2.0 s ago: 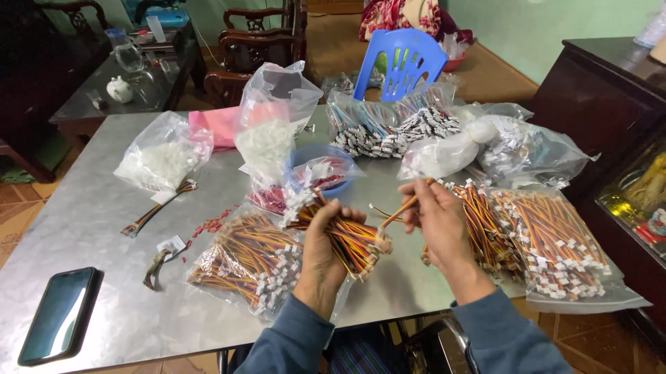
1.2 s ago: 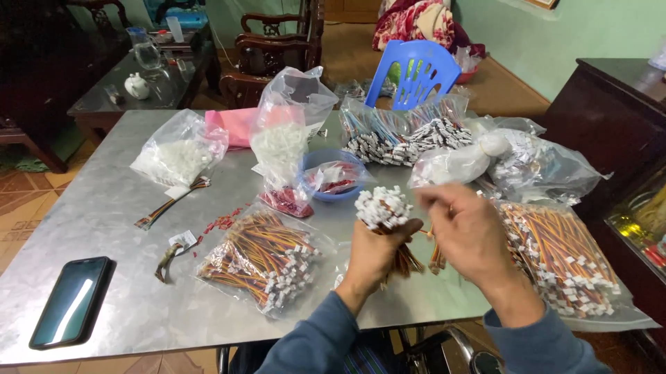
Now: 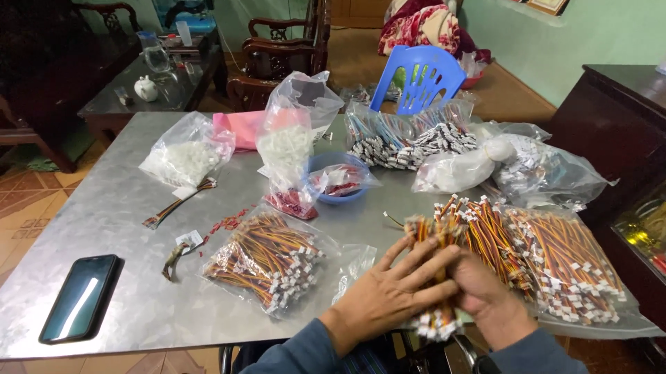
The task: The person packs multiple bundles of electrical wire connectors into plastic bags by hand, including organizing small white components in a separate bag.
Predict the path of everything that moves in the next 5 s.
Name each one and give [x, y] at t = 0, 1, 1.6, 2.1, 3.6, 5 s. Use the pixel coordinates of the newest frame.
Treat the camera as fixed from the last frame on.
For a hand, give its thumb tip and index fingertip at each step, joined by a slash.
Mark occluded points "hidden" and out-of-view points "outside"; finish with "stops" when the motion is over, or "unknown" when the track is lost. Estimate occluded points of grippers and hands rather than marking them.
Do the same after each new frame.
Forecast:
bundle of orange connector wires: [433, 276] [355, 262] [359, 255] [355, 258] [330, 249] [307, 250]
clear zip bag of orange wires: [267, 261] [268, 258] [281, 257] [304, 264] [292, 266] [298, 267]
left hand: [420, 299]/[458, 282] [331, 256]/[329, 264] [343, 276]/[355, 263] [275, 229]/[248, 222] [301, 247]/[291, 228] [263, 247]/[267, 222]
right hand: [428, 255]/[408, 243] [356, 280]/[350, 263] [333, 253]/[333, 230] [339, 268]/[324, 242] [324, 231]/[318, 236] [345, 261]/[344, 246]

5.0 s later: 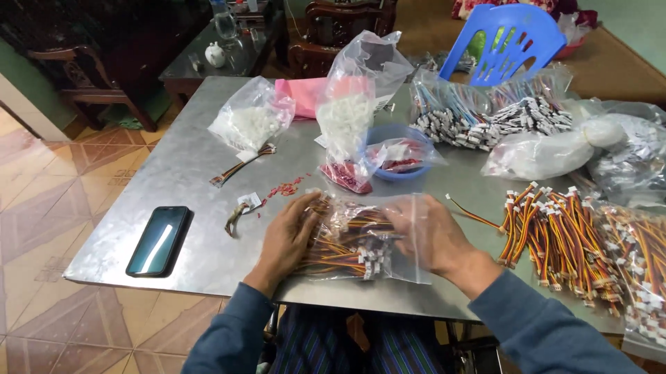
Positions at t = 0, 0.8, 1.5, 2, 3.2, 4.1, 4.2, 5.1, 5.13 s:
clear zip bag of orange wires: [349, 239] [357, 236] [346, 234] [369, 186] [401, 225] [331, 252] [323, 254] [322, 207] [323, 206]
single orange connector wire: hidden hidden hidden [299, 165] [299, 165] [299, 165] [297, 161] [491, 218] [494, 222]
left hand: [316, 215]/[321, 191] [341, 237]/[329, 195] [402, 254]/[408, 242] [337, 140]/[334, 133] [389, 273]/[351, 164] [340, 279]/[367, 247] [340, 283]/[362, 248] [297, 243]/[340, 198] [290, 241]/[338, 195]
right hand: [398, 239]/[398, 224] [401, 232]/[404, 195] [461, 211]/[431, 196] [470, 215]/[440, 220] [493, 182]/[489, 200] [324, 186]/[315, 186] [309, 196]/[306, 197] [498, 249]/[490, 241] [500, 254]/[491, 241]

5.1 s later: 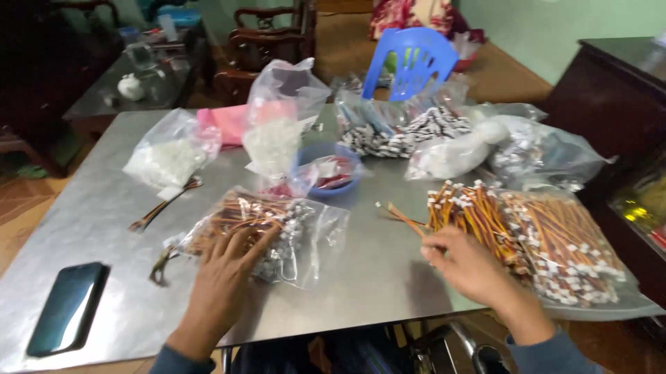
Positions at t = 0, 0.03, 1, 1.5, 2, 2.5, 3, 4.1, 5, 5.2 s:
bundle of orange connector wires: [450, 216] [450, 216] [404, 236] [392, 238] [391, 239] [392, 248] [398, 245] [401, 238] [392, 240] [388, 238]
left hand: [237, 279]/[274, 225] [228, 278]/[272, 222] [401, 228]/[379, 205] [403, 237]/[360, 203] [409, 259]/[362, 224] [353, 253]/[342, 225] [341, 260]/[339, 236] [405, 241]/[365, 215] [409, 252]/[370, 210] [397, 252]/[368, 212]
right hand: [426, 248]/[419, 242] [428, 252]/[421, 241] [413, 245]/[423, 230] [418, 241]/[413, 230] [379, 187]/[372, 173] [372, 201]/[365, 203] [374, 247]/[366, 246] [421, 230]/[417, 223] [421, 252]/[411, 234] [433, 252]/[431, 243]

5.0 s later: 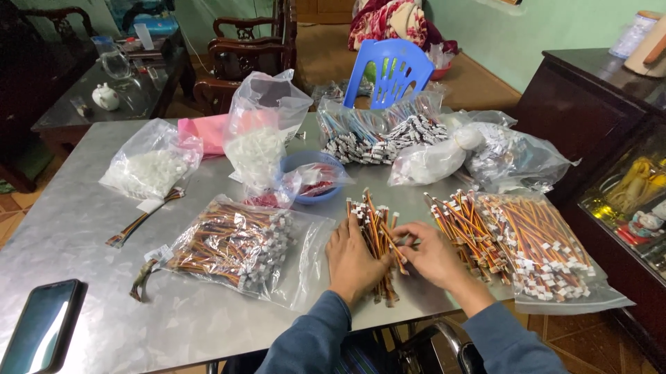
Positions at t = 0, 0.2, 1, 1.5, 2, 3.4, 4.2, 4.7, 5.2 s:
bundle of orange connector wires: [375, 244] [370, 243] [370, 242] [374, 243] [369, 239] [363, 233] [372, 227] [381, 243] [380, 231]
left hand: [392, 255]/[352, 215] [380, 256]/[351, 217] [379, 255]/[351, 216] [400, 249]/[351, 214] [377, 240]/[364, 228] [390, 211]/[372, 219] [397, 224]/[392, 214] [397, 235]/[386, 232] [386, 244]/[385, 247]
right hand: [403, 255]/[393, 238] [415, 254]/[412, 246] [426, 234]/[425, 236] [398, 220]/[388, 224] [393, 224]/[389, 224] [383, 233]/[380, 231] [392, 241]/[396, 243] [348, 262]/[353, 191] [352, 255]/[372, 192]

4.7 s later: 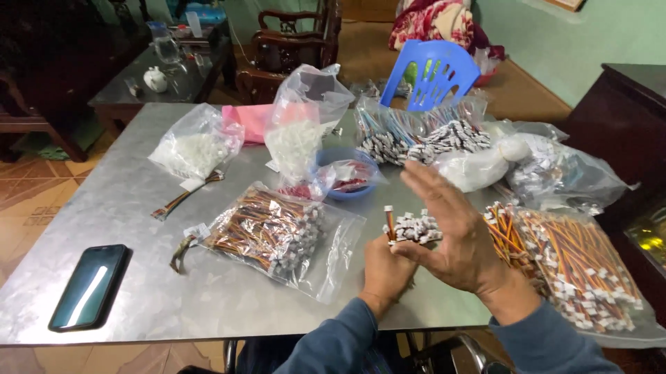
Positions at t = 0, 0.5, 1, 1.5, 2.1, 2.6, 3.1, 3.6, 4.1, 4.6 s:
bundle of orange connector wires: [410, 239] [409, 226] [436, 248] [415, 274] [440, 296] [420, 295] [356, 257] [363, 271] [362, 291] [366, 291]
clear zip bag of orange wires: [275, 237] [275, 237] [275, 237] [275, 237] [275, 237] [275, 237] [263, 231] [278, 244] [275, 249] [281, 259]
left hand: [425, 233]/[414, 229] [412, 241]/[411, 244] [452, 294]/[434, 284] [418, 302]/[419, 293] [413, 241]/[430, 245] [401, 264]/[372, 224] [316, 247]/[312, 262] [335, 256]/[339, 258] [353, 270]/[351, 263] [336, 328]/[324, 320]
right hand: [377, 253]/[388, 183] [379, 247]/[406, 186] [422, 210]/[428, 204] [433, 280]/[406, 239] [402, 295]/[403, 290] [402, 287]/[408, 299] [354, 267]/[346, 255] [369, 282]/[355, 273] [353, 277]/[357, 283] [340, 280]/[334, 294]

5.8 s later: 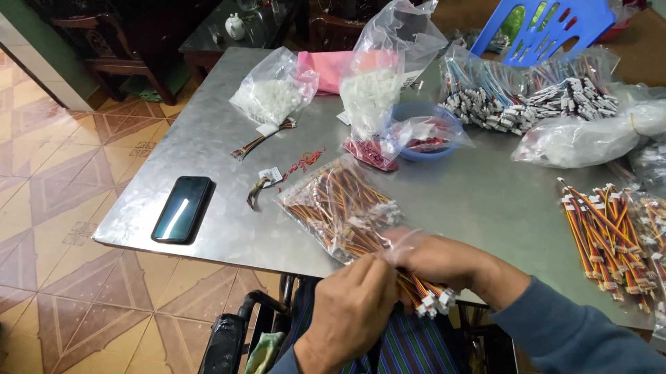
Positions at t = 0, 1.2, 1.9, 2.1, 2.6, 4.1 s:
bundle of orange connector wires: [401, 270] [407, 253] [382, 259] [376, 248] [358, 251] [352, 240]
clear zip bag of orange wires: [346, 216] [346, 218] [341, 221] [342, 224] [344, 234] [341, 237]
left hand: [388, 270]/[381, 288] [412, 322]/[395, 324] [400, 296]/[370, 270] [393, 279]/[388, 289] [400, 290]/[386, 312] [384, 286]/[372, 310]
right hand: [371, 255]/[381, 272] [392, 260]/[377, 247] [377, 285]/[354, 264] [366, 269]/[348, 256] [362, 272]/[355, 262] [383, 290]/[373, 239]

